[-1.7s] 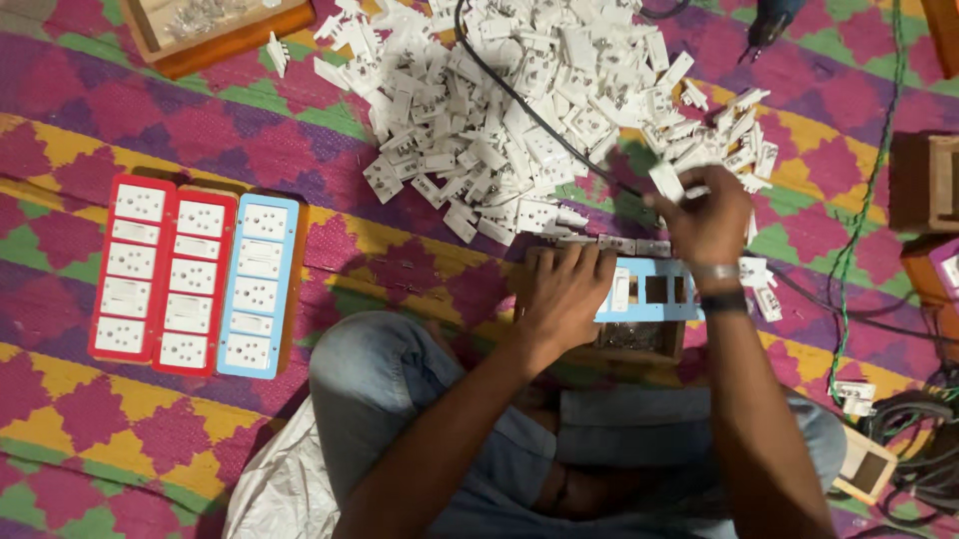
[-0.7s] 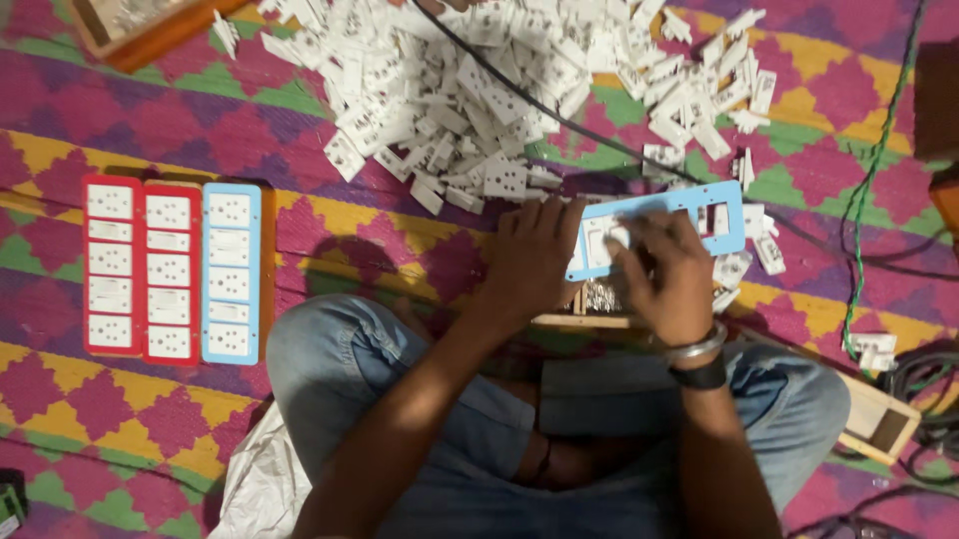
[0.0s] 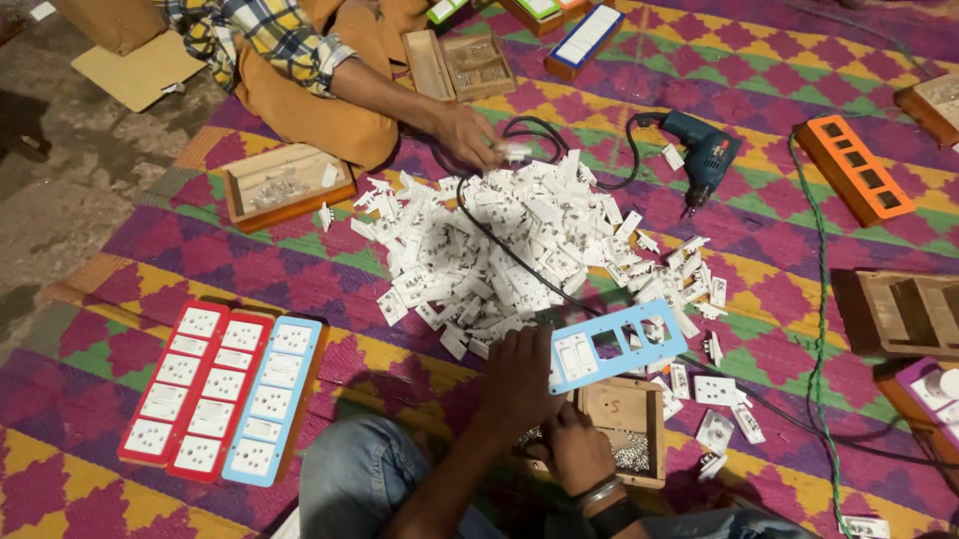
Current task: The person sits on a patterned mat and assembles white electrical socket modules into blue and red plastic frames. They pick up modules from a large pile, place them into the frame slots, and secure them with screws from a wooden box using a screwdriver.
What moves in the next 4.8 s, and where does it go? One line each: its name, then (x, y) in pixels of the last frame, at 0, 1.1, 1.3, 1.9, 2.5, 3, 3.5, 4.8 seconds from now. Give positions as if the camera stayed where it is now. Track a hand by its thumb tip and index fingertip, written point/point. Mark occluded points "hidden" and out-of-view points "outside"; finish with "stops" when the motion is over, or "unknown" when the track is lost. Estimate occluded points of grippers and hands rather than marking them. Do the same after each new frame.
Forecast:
light blue faceplate frame with cream back: (602, 350) (600, 354) (600, 351) (595, 349) (591, 342) (581, 329) (600, 358) (605, 361)
white switch module: (584, 353) (584, 358) (583, 356) (578, 352) (573, 345) (564, 335) (586, 362) (587, 366)
left hand: (561, 389)/(546, 327) (566, 376)/(551, 334) (565, 378)/(550, 333) (560, 374)/(545, 331) (550, 389)/(535, 323) (547, 382)/(524, 313) (560, 398)/(550, 335) (590, 395)/(554, 345)
right hand: (533, 449)/(545, 421) (552, 437)/(547, 428) (543, 435)/(543, 427) (545, 456)/(533, 441) (559, 449)/(555, 407) (568, 446)/(569, 433) (601, 396)/(598, 385) (597, 375)/(605, 372)

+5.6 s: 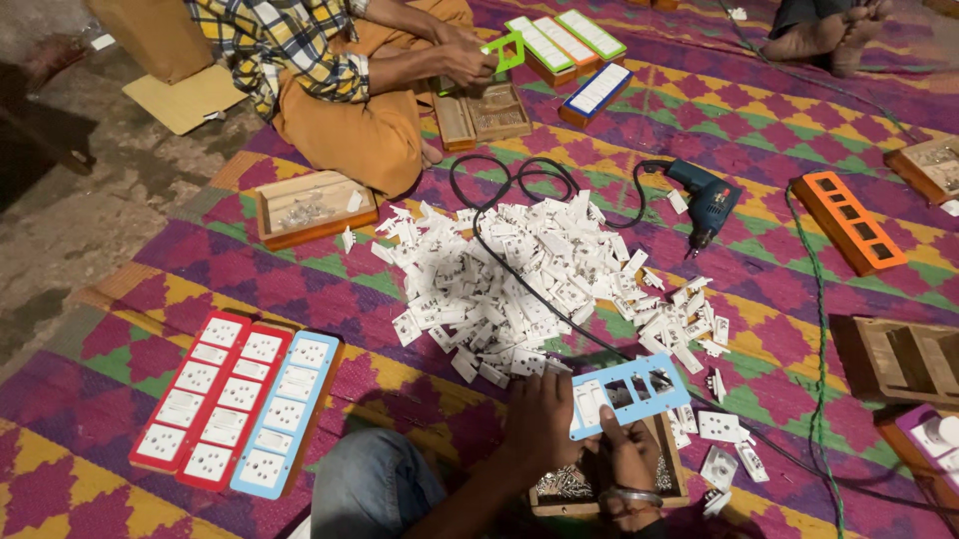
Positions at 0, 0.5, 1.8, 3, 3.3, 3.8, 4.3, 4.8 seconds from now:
light blue faceplate frame with cream back: (613, 398) (608, 394) (592, 368) (609, 395) (606, 385) (601, 393) (596, 394) (603, 384)
white switch module: (595, 401) (590, 397) (576, 374) (593, 398) (590, 387) (586, 397) (580, 398) (586, 390)
left hand: (588, 433)/(563, 379) (580, 432)/(559, 380) (557, 409)/(541, 351) (572, 435)/(560, 376) (584, 418)/(561, 362) (577, 439)/(561, 369) (563, 446)/(548, 366) (571, 421)/(551, 370)
right hand: (605, 409)/(605, 423) (602, 410)/(598, 421) (559, 478)/(549, 461) (592, 424)/(592, 420) (590, 411)/(610, 422) (577, 413)/(582, 424) (568, 414)/(570, 418) (578, 412)/(582, 432)

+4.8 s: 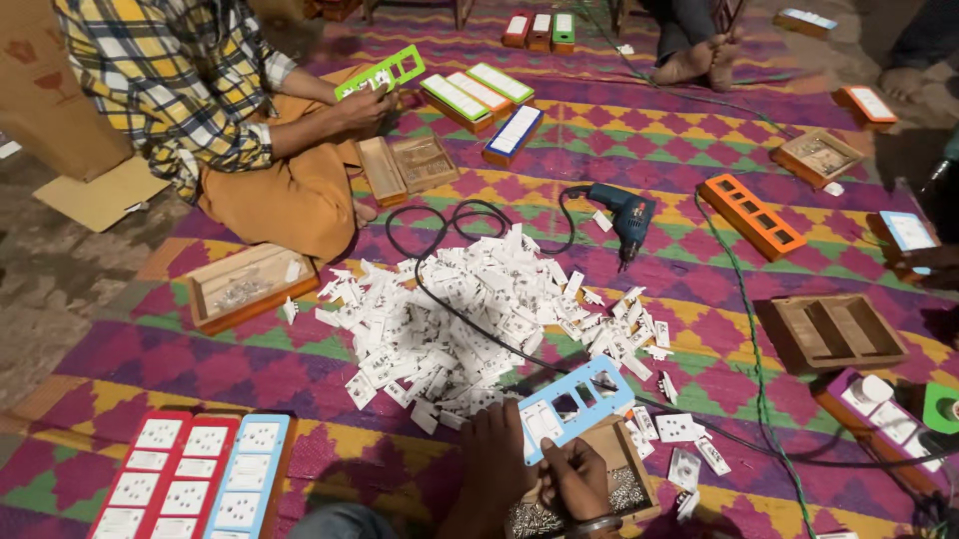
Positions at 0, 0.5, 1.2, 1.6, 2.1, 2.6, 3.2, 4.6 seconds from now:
light blue faceplate frame with cream back: (562, 410) (540, 397) (543, 399) (553, 407) (578, 438) (579, 451) (547, 395) (577, 441)
white switch module: (547, 419) (526, 406) (530, 409) (539, 415) (566, 442) (565, 456) (532, 405) (560, 444)
left hand: (539, 453)/(511, 406) (515, 445)/(490, 392) (517, 450)/(496, 395) (527, 448)/(504, 398) (539, 476)/(531, 416) (549, 488)/(541, 421) (522, 444)/(496, 387) (539, 479)/(531, 415)
right hand: (545, 443)/(554, 462) (529, 508)/(527, 470) (538, 506)/(532, 490) (547, 483)/(540, 477) (596, 433)/(594, 432) (582, 442)/(581, 442) (520, 507)/(522, 469) (593, 457)/(586, 450)

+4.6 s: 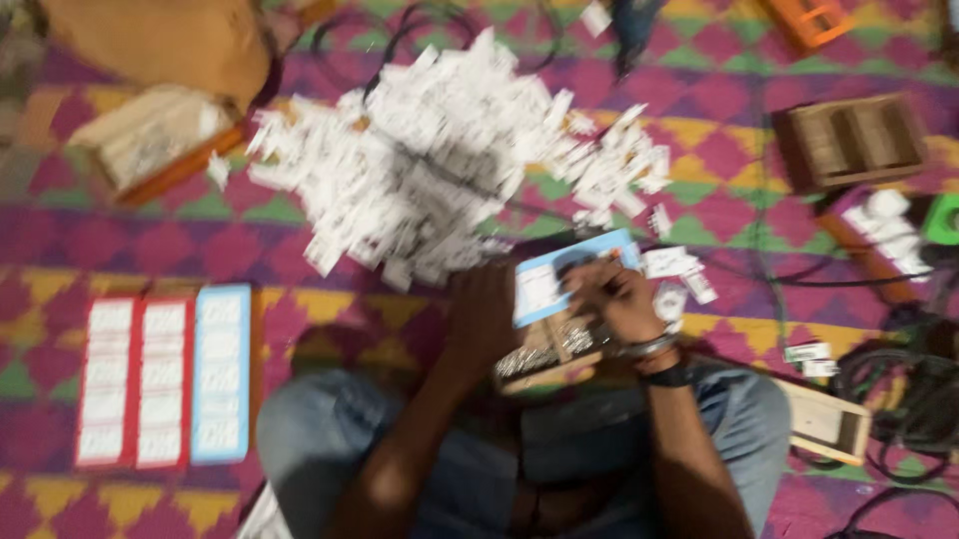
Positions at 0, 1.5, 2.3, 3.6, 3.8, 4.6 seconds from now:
light blue faceplate frame with cream back: (562, 280) (585, 259) (519, 220) (545, 239) (540, 247) (536, 245)
white switch module: (544, 284) (558, 274) (509, 240) (531, 265) (528, 264) (528, 257)
left hand: (524, 319)/(513, 259) (563, 346)/(577, 276) (473, 258)/(493, 252) (491, 276)/(510, 277) (494, 269)/(516, 274) (493, 262)/(520, 263)
right hand: (578, 293)/(571, 287) (613, 250)/(600, 276) (573, 330)/(573, 325) (558, 277)/(554, 273) (553, 268)/(551, 267) (549, 268)/(551, 263)

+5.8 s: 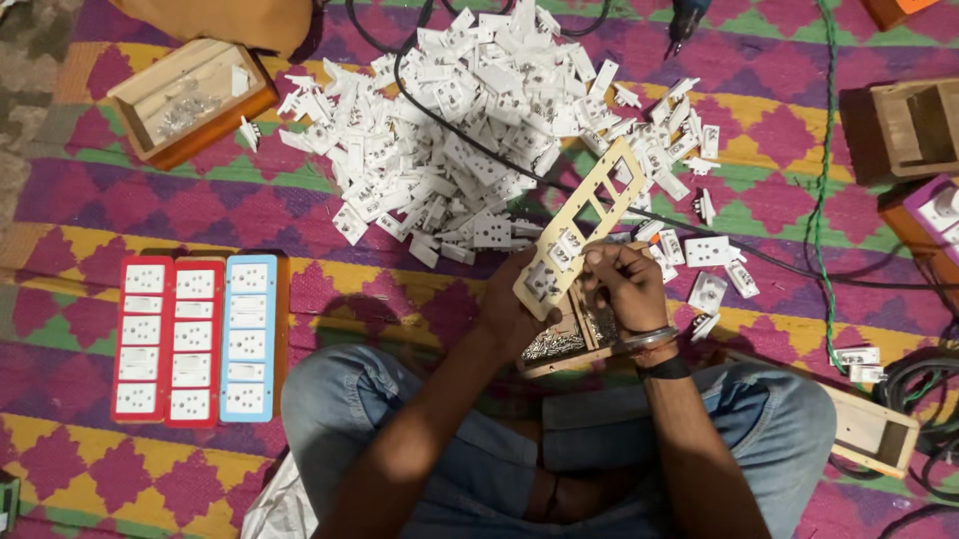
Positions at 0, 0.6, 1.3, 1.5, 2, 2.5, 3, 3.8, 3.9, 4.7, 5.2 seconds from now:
light blue faceplate frame with cream back: (580, 228) (571, 229) (580, 227) (579, 229) (581, 228) (593, 231) (568, 217) (563, 212) (563, 214) (566, 200) (564, 202)
white switch module: (569, 244) (563, 244) (570, 245) (569, 246) (571, 247) (579, 252) (559, 234) (554, 227) (556, 230) (556, 220) (553, 221)
left hand: (526, 251)/(554, 258) (523, 251)/(548, 258) (530, 252)/(552, 258) (531, 253)/(552, 259) (535, 254)/(555, 258) (544, 261)/(566, 260) (512, 243)/(544, 244) (510, 240)/(544, 239) (508, 238)/(540, 239) stops
right hand: (594, 256)/(587, 257) (585, 259)/(589, 249) (588, 261)/(592, 250) (587, 261)/(592, 251) (584, 261)/(592, 254) (598, 251)/(602, 278) (596, 264)/(581, 238) (609, 270)/(590, 233) (606, 269)/(584, 245) (594, 319)/(600, 317) (601, 325)/(600, 317)

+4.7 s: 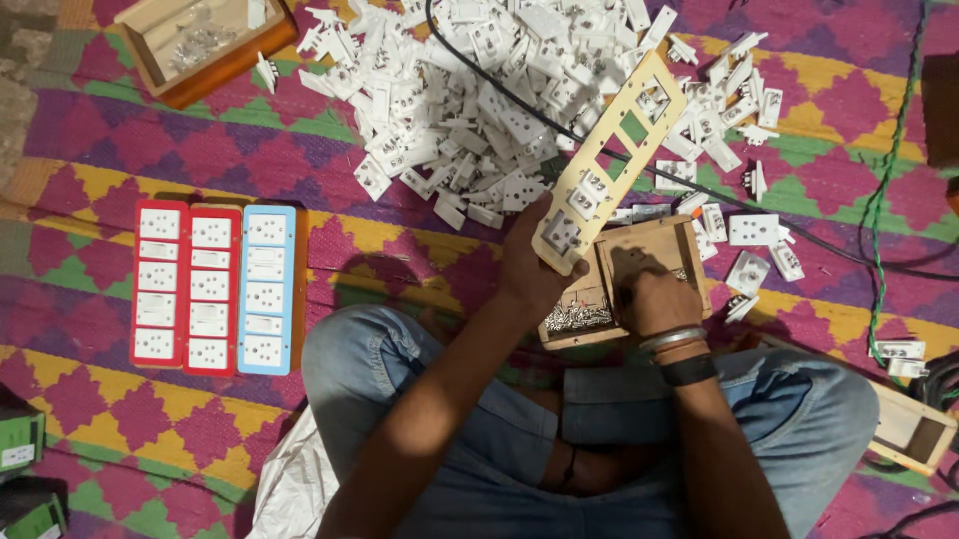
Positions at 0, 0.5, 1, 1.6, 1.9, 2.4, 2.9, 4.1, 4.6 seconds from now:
light blue faceplate frame with cream back: (608, 163) (605, 165) (606, 166) (619, 187) (626, 192) (627, 191) (627, 192) (597, 176) (602, 172)
white switch module: (595, 184) (592, 186) (594, 187) (605, 209) (611, 214) (611, 215) (610, 216) (583, 194) (590, 192)
left hand: (543, 200)/(564, 205) (545, 199)/(566, 206) (547, 201)/(565, 206) (567, 215)/(584, 217) (570, 220)/(588, 221) (577, 220)/(596, 217) (573, 220)/(591, 216) (537, 204)/(565, 206) (545, 207)/(568, 209)
right hand: (620, 292)/(627, 290) (627, 298)/(627, 291) (635, 298)/(638, 291) (633, 254)/(626, 248) (625, 249)/(620, 243) (618, 244)/(615, 238) (617, 236)/(618, 254) (654, 246)/(624, 226) (630, 298)/(628, 272)

